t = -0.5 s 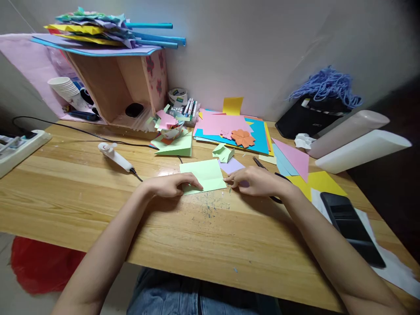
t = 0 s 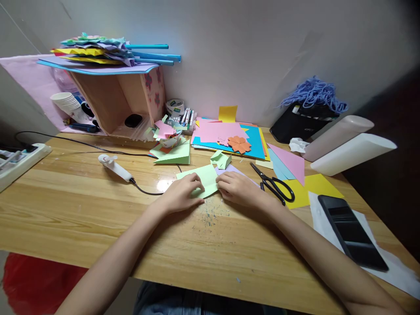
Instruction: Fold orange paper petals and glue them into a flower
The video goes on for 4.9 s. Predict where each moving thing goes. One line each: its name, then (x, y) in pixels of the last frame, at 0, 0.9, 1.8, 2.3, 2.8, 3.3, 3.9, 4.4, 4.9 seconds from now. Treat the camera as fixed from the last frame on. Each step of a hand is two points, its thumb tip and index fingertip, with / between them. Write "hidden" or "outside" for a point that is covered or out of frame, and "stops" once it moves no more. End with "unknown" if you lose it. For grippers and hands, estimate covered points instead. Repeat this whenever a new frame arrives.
light green paper sheet: (202, 181) (210, 197) (206, 201) (208, 200) (205, 201) (204, 201) (208, 202) (212, 200) (213, 200)
left hand: (203, 200)/(204, 192) (202, 191)/(203, 186) (204, 188)/(203, 186) (204, 190)/(204, 184) (199, 190)/(203, 188) (199, 184)/(203, 180) (207, 192)/(206, 183) stops
right hand: (222, 189)/(221, 193) (219, 183)/(214, 180) (216, 195)/(207, 193) (216, 195)/(208, 193) (216, 194)/(207, 193) (216, 194)/(208, 193) (215, 195)/(207, 193) (222, 199)/(215, 197) (228, 205)/(226, 204)

